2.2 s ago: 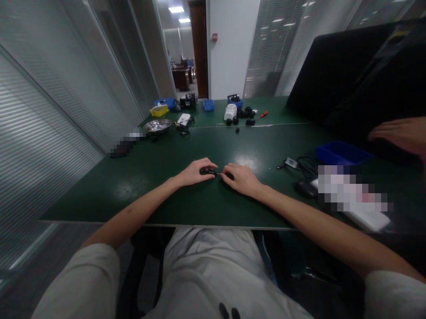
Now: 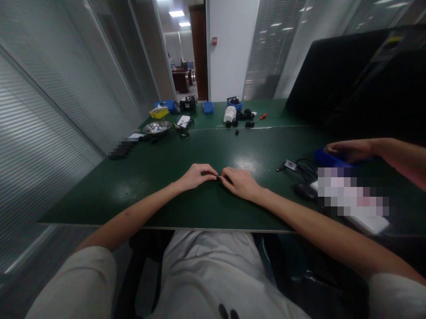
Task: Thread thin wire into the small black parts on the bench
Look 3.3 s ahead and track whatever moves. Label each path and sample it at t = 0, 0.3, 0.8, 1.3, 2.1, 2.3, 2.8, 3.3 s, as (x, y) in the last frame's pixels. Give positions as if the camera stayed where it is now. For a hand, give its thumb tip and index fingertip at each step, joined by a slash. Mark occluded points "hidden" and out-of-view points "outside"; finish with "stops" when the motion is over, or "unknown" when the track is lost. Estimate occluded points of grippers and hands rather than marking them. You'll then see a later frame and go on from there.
small black plastic part: (217, 177) (218, 178) (217, 178) (215, 179) (197, 170) (136, 167) (102, 175) hidden
left hand: (216, 179)/(218, 177) (218, 180)/(218, 178) (215, 177)/(216, 174) (211, 173)/(215, 170) (196, 172)/(198, 169) (138, 168)/(137, 165) (101, 175)/(98, 175) (98, 174)/(93, 175)

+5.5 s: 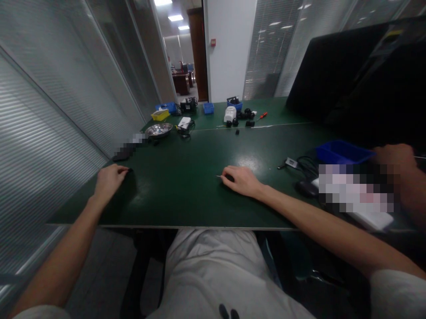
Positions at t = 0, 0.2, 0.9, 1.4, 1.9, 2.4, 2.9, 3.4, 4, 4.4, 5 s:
small black plastic part: (128, 170) (176, 169) (209, 174) (212, 178) (214, 179) (215, 179) (217, 180) (216, 179) (215, 179) (215, 177) (216, 180)
left hand: (128, 172)/(129, 170) (175, 170)/(178, 170) (213, 179)/(212, 171) (214, 182)/(215, 179) (214, 181)/(216, 179) (213, 180)/(217, 178) (214, 180)/(219, 178) (212, 180)/(217, 177) (211, 179)/(218, 177) (211, 177)/(217, 175) (214, 181)/(219, 180)

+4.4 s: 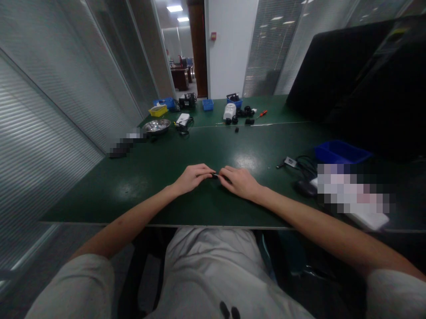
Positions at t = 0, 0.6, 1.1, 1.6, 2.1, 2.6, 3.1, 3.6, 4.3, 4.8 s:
small black plastic part: (214, 175) (215, 179) (213, 180) (213, 178) (207, 172) (102, 173) (100, 173) hidden hidden hidden
left hand: (211, 176)/(217, 174) (214, 180)/(218, 179) (211, 172)/(213, 171) (207, 173)/(213, 172) (210, 175)/(211, 172) (104, 173)/(103, 171) (101, 172)/(99, 173) stops

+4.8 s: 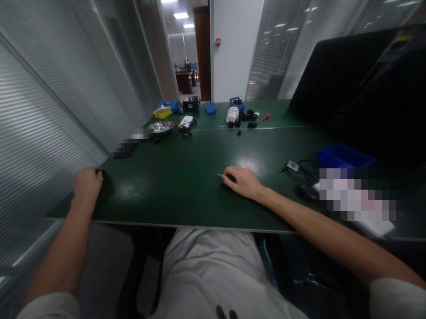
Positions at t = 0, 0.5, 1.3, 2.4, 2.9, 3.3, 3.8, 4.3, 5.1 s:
small black plastic part: (103, 173) (103, 172) hidden (214, 180) (217, 181) (218, 182) (218, 181) (215, 181) (216, 178)

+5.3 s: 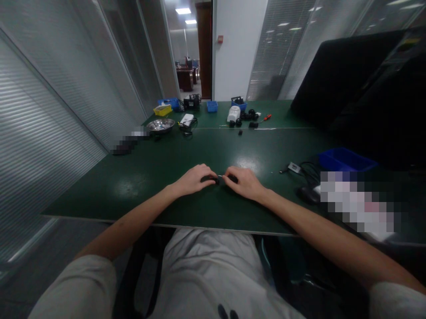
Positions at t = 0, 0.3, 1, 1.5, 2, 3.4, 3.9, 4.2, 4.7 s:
small black plastic part: (217, 180) (208, 178) (107, 166) hidden hidden hidden hidden hidden hidden
small black plastic part: hidden hidden hidden hidden hidden hidden (101, 170) (103, 169) (188, 174)
left hand: (215, 183)/(218, 178) (206, 180)/(211, 177) (107, 166)/(106, 165) (101, 166)/(102, 166) (100, 169)/(98, 169) (101, 168)/(98, 169) (100, 169)/(97, 170) (103, 169)/(100, 169) (188, 177)/(190, 173)

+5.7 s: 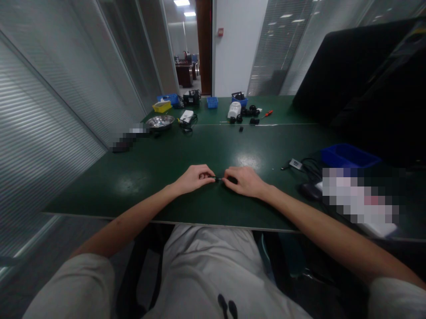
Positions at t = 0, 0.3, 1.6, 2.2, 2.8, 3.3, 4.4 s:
thin metal-tipped tool with black handle: (229, 179) (228, 177) (224, 180) (232, 170) stops
small black plastic part: (216, 179) (218, 179) (214, 179) (215, 177) (164, 160) (106, 166) hidden
left hand: (216, 182)/(215, 179) (216, 180)/(215, 179) (211, 172)/(214, 170) (214, 180)/(219, 177) (162, 164)/(165, 159) (106, 165)/(105, 163) (98, 165)/(96, 164)
right hand: (225, 181)/(227, 182) (224, 179)/(225, 180) (220, 181)/(223, 181) (228, 171)/(229, 174) stops

